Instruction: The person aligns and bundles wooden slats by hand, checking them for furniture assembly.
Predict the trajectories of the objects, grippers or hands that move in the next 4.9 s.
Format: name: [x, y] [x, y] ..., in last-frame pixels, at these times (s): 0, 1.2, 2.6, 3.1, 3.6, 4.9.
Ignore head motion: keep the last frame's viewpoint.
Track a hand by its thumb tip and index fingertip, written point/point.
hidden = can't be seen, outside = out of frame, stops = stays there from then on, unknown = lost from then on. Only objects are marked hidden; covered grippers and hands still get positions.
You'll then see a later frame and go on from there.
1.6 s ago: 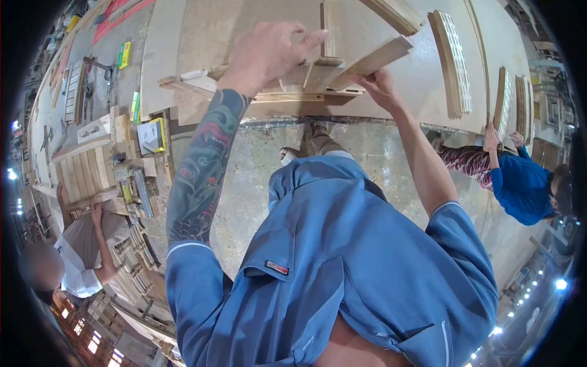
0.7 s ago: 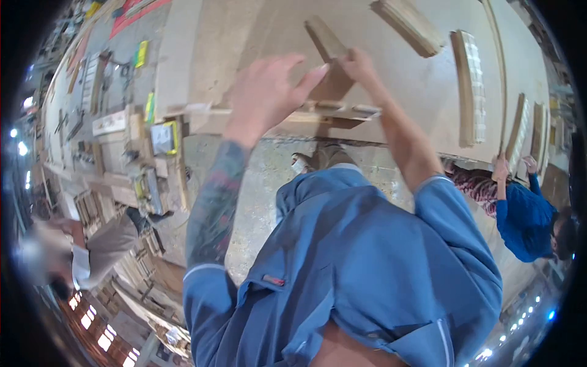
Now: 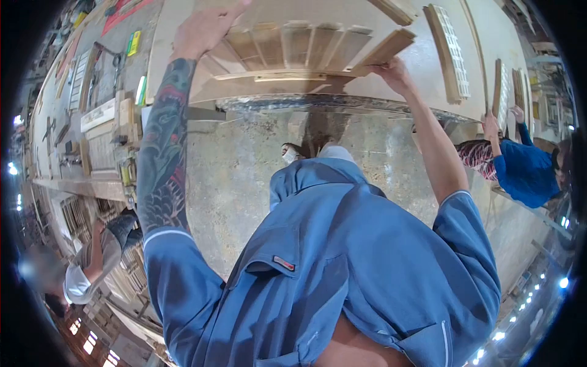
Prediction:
slotted wooden rail with fitted slats: [289, 73] [269, 67] outside stops
short wooden slat: [350, 48] [324, 55] hidden hidden hidden hidden
short wooden slat: [383, 51] [352, 38] hidden hidden hidden hidden
long slotted wooden rail: [451, 51] [451, 51] [449, 49] [377, 43] outside [296, 74]
long slotted wooden rail: hidden hidden [454, 49] [386, 34] outside outside
left hand: [242, 9]/[229, 16] [172, 97]/[213, 74] [422, 57]/[419, 60] [353, 61]/[344, 49] [194, 18]/[183, 20] [201, 4]/[185, 4]
right hand: [369, 70]/[370, 59] [349, 40]/[340, 27] [456, 91]/[469, 98] [402, 78]/[404, 75] [309, 45]/[314, 37] [386, 17]/outside

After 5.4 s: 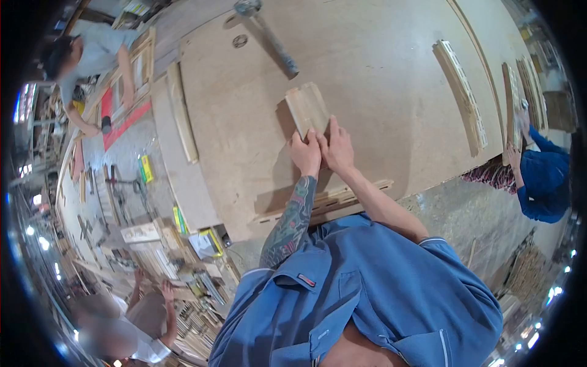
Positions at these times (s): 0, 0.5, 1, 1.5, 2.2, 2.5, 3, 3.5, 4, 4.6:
short wooden slat: hidden hidden [260, 133] [256, 145] [252, 136] [252, 136] [273, 173] [261, 205] [248, 243] hidden
short wooden slat: hidden hidden [288, 146] [288, 146] [288, 146] [288, 146] [288, 146] [288, 146] [275, 145] [298, 175]
left hand: [309, 129]/[300, 133] [293, 140]/[292, 139] [274, 149]/[255, 147] [255, 152]/[251, 148] [283, 104]/[278, 91] [309, 102]/[306, 91] [261, 195]/[264, 184] [239, 246]/[239, 237] [231, 262]/[226, 252] [211, 250]/[228, 226]
right hand: [316, 138]/[335, 118] [328, 126]/[340, 120] [350, 128]/[361, 121] [360, 129]/[370, 119] [395, 147]/[394, 137] [406, 158]/[405, 150] [277, 218]/[276, 204] [259, 230]/[257, 222] [266, 166]/[261, 154] [285, 204]/[284, 194]

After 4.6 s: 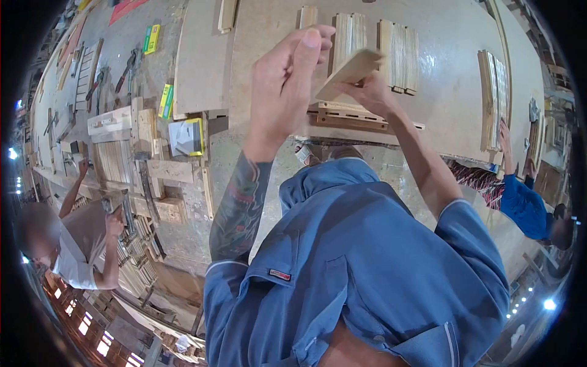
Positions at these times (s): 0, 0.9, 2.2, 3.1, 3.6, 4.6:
short wooden slat: [308, 18] [308, 18] [361, 113] hidden hidden hidden
short wooden slat: [343, 39] [343, 39] [343, 39] [369, 70] [372, 102] hidden
short wooden slat: [359, 33] [359, 33] [359, 33] [359, 33] [359, 33] [393, 41]
left hand: [311, 32]/[329, 34] [362, 68]/[345, 53] [351, 66]/[343, 49] [398, 76]/[371, 55] [399, 79]/[368, 58] [424, 87]/[410, 75]
right hand: [338, 88]/[338, 80] [322, 118]/[316, 108] [344, 121]/[336, 110] [364, 84]/[360, 75] [372, 119]/[371, 109] [395, 74]/[392, 73]

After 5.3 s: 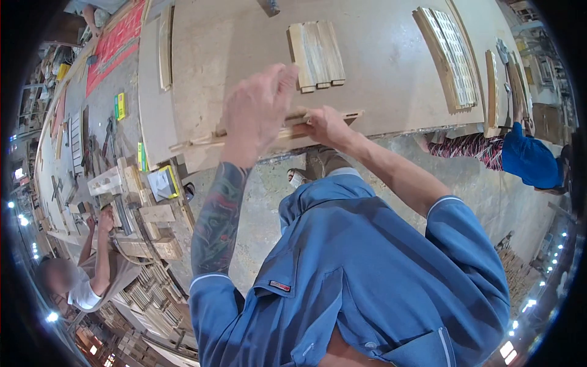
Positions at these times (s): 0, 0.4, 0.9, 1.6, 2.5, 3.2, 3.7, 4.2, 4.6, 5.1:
long slotted wooden rail: [284, 131] [284, 131] [284, 131] [284, 131] [284, 131] [284, 131] [284, 131] [284, 131] [284, 131] [244, 113]
short wooden slat: [188, 145] [188, 145] [188, 145] [188, 145] [188, 145] [188, 145] [188, 145] [188, 145] [188, 145] [184, 184]
short wooden slat: hidden hidden hidden hidden [202, 138] [202, 138] [202, 138] [202, 138] [202, 138] [217, 171]
short wooden slat: hidden hidden hidden hidden [180, 143] [180, 143] [180, 143] [180, 143] [180, 143] [201, 178]
short wooden slat: hidden hidden hidden hidden [237, 134] [237, 134] [237, 134] [237, 134] [237, 134] [233, 164]
short wooden slat: [298, 117] hidden hidden hidden hidden hidden hidden [259, 130] [259, 130] [249, 158]
short wooden slat: [302, 57] [302, 57] [302, 57] [302, 57] [302, 57] [302, 57] [302, 57] [365, 87] [331, 107] [315, 135]
short wooden slat: [317, 55] [317, 55] [317, 55] [308, 48] [313, 87] [310, 119] hidden hidden hidden [290, 144]
short wooden slat: [333, 52] [327, 47] [340, 83] hidden hidden hidden hidden hidden hidden [269, 152]
left hand: [296, 72]/[284, 75] [319, 72]/[300, 74] [317, 78]/[301, 80] [332, 83]/[306, 74] [286, 89]/[262, 85] [308, 75]/[284, 69] [362, 82]/[336, 70] [363, 87]/[335, 61] [358, 83]/[335, 58] [196, 214]/[227, 183]
right hand: [298, 130]/[296, 120] [332, 58]/[344, 51] [325, 108]/[321, 101] [312, 68]/[313, 48] [302, 110]/[296, 105] [300, 125]/[297, 117] [303, 83]/[305, 73] [332, 113]/[331, 106] [322, 122]/[323, 115] [317, 97]/[303, 88]

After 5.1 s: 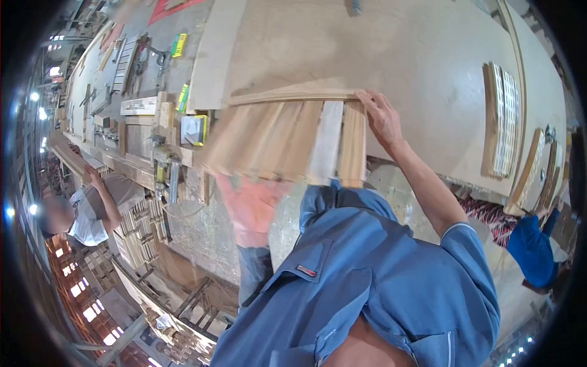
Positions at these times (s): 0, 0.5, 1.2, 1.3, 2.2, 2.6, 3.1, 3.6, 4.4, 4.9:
long slotted wooden rail: [295, 95] [259, 1] hidden hidden hidden hidden hidden hidden hidden hidden
short wooden slat: [216, 139] [213, 43] hidden hidden hidden hidden hidden hidden hidden hidden
short wooden slat: [251, 139] [241, 36] hidden hidden hidden hidden hidden hidden hidden hidden
short wooden slat: [234, 139] [230, 42] hidden hidden hidden hidden hidden hidden hidden hidden
short wooden slat: [269, 139] [248, 29] hidden hidden hidden hidden hidden hidden hidden hidden
short wooden slat: [286, 140] [261, 24] hidden hidden hidden hidden hidden hidden hidden hidden
short wooden slat: [352, 143] [308, 13] hidden hidden hidden hidden hidden hidden hidden hidden
short wooden slat: [327, 142] [295, 18] hidden hidden hidden hidden hidden hidden hidden hidden
short wooden slat: [305, 141] [280, 22] hidden hidden hidden hidden hidden hidden hidden hidden
tied bundle of wooden slats: hidden hidden hidden hidden hidden hidden outside [213, 354] [217, 348] [220, 338]
left hand: [217, 171]/[255, 154] [257, 47]/[269, 55] [355, 191]/[360, 178] [359, 244]/[365, 236] outside outside outside outside/[232, 365] [225, 365]/[225, 366] [222, 350]/[222, 347]
right hand: [367, 109]/[358, 96] [385, 150]/[396, 136] [334, 260]/[334, 260] [315, 282]/[310, 280] outside outside outside/[209, 366] [226, 350]/[219, 347] [222, 346]/[216, 345] [216, 339]/[215, 337]

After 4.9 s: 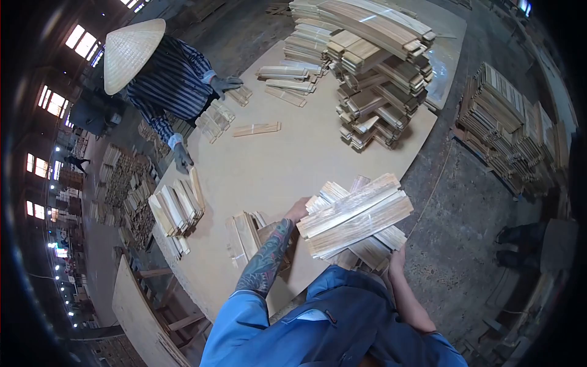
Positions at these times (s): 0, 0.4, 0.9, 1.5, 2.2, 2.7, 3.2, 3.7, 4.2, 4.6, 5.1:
crisscross stack of slat bundles: [355, 223] [357, 224] [352, 218] [376, 202] [377, 178] [379, 181] [373, 184] [381, 180] [383, 179] [382, 186] [376, 187]
tied bundle of wooden slats: [349, 204] [350, 209] [348, 197] [360, 169] [373, 136] [389, 134] [389, 134] [389, 134] [416, 139] [380, 150] [372, 148]
left hand: [319, 205]/[319, 198] [321, 206]/[324, 207] [317, 204]/[323, 202] [387, 187]/[387, 161] [406, 198]/[420, 178] [405, 197]/[420, 175] [409, 196]/[422, 175] [408, 196]/[424, 174] [408, 196]/[423, 173] [407, 195]/[420, 172] [406, 192]/[419, 173]
right hand: [386, 243]/[388, 233] [376, 244]/[378, 238] [382, 246]/[385, 240] [380, 232]/[383, 230] [379, 226]/[381, 228] [378, 227]/[381, 227] [372, 229]/[371, 230] [430, 186]/[424, 187] [436, 125]/[438, 126] [428, 129]/[436, 132] [409, 131]/[419, 130]

